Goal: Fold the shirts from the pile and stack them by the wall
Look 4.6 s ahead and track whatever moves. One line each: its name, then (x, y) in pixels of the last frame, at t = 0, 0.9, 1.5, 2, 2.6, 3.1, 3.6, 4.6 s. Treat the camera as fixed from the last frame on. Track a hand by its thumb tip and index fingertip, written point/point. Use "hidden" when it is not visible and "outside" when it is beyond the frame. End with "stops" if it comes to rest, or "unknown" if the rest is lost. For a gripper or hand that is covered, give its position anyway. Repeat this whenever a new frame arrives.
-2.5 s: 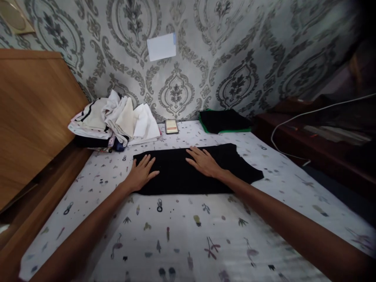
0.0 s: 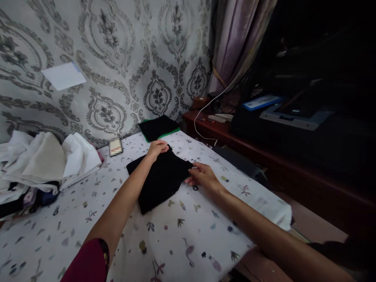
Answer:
left hand: (169, 144)/(167, 143) (132, 164)/(131, 165) (130, 159)/(128, 164) (138, 209)/(142, 210) (133, 219)/(141, 216) (132, 172)/(138, 165) (137, 158)/(137, 153) (136, 164)/(130, 165)
right hand: (185, 170)/(188, 168) (155, 156)/(155, 149) (154, 156)/(154, 150) (154, 157)/(154, 151) (154, 156)/(154, 151) (131, 199)/(131, 189) (129, 224)/(126, 199) (160, 152)/(162, 148)

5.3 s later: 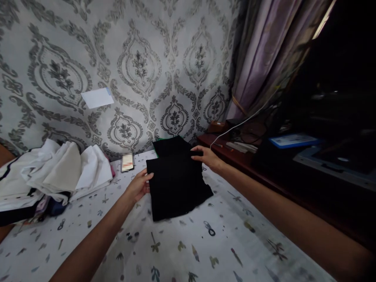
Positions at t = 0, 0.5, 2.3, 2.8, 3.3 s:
black shirt: (176, 186) (181, 151) (175, 149) (176, 155) (175, 151)
left hand: (157, 174)/(155, 170) (167, 145)/(164, 144) (166, 148)/(163, 150) (159, 144)/(156, 144) (155, 139)/(155, 138)
right hand: (190, 157)/(191, 152) (191, 131)/(192, 128) (185, 147)/(189, 143) (185, 141)/(186, 137) (185, 133)/(183, 130)

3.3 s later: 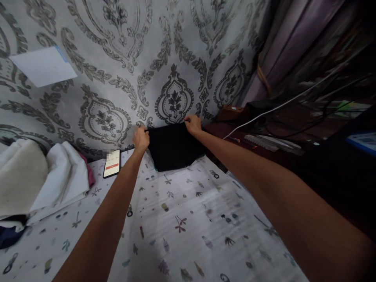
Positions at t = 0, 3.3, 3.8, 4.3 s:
white FILA T-shirt: (63, 176) (51, 176) (10, 163) outside
left hand: (146, 132)/(147, 130) (37, 198)/(50, 191) (37, 195)/(51, 188) (24, 220)/(42, 208)

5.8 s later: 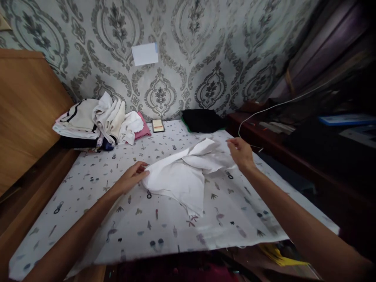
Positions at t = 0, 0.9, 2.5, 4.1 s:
white FILA T-shirt: (187, 171) (170, 164) (187, 156) (182, 177)
left hand: (149, 171)/(149, 167) (120, 145)/(116, 147) (123, 121)/(118, 120) (119, 188)/(116, 193)
right hand: (227, 141)/(227, 141) (210, 155)/(211, 160) (243, 124)/(244, 125) (252, 185)/(249, 192)

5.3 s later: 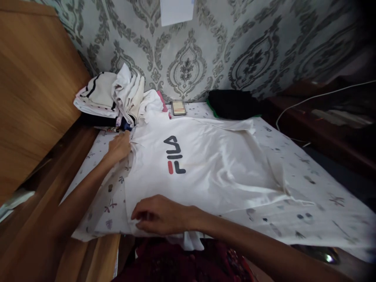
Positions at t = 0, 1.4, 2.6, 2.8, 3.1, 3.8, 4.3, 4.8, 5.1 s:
white FILA T-shirt: (203, 164) (240, 164) (233, 159) (229, 160) (226, 164) (211, 159) (215, 163) (222, 164) (218, 171)
left hand: (131, 144)/(132, 137) (256, 92)/(253, 94) (295, 210)/(290, 190) (279, 204)/(278, 184) (200, 136)/(198, 131) (179, 135)/(176, 128) (150, 137)/(147, 131) (154, 146)/(153, 140) (154, 136)/(154, 129)
right hand: (138, 226)/(133, 220) (370, 182)/(370, 191) (323, 194)/(308, 182) (307, 195)/(295, 180) (296, 180)/(282, 174) (219, 128)/(215, 123) (196, 151)/(190, 147) (146, 265)/(133, 245) (201, 153)/(192, 152)

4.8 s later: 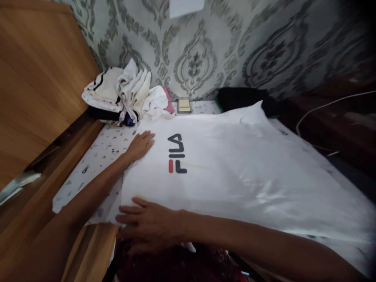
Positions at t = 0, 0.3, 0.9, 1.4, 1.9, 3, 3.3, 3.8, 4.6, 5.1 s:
white FILA T-shirt: (220, 164) (217, 171) (215, 163) (215, 164) (216, 166) (217, 172) (214, 170) (215, 172) stops
left hand: (153, 141)/(154, 135) (153, 131)/(155, 125) (159, 108)/(161, 109) (162, 109)/(163, 109) (166, 115)/(166, 109) (148, 153)/(155, 151) (148, 138)/(148, 142) (135, 128)/(135, 132) (155, 136)/(152, 130) (155, 137)/(153, 130)
right hand: (128, 253)/(118, 234) (198, 151)/(190, 150) (256, 107)/(249, 107) (258, 106)/(253, 106) (263, 111)/(257, 110) (279, 142)/(270, 140) (276, 143)/(267, 141) (277, 141)/(268, 140) (293, 131)/(282, 129) (273, 120)/(273, 120)

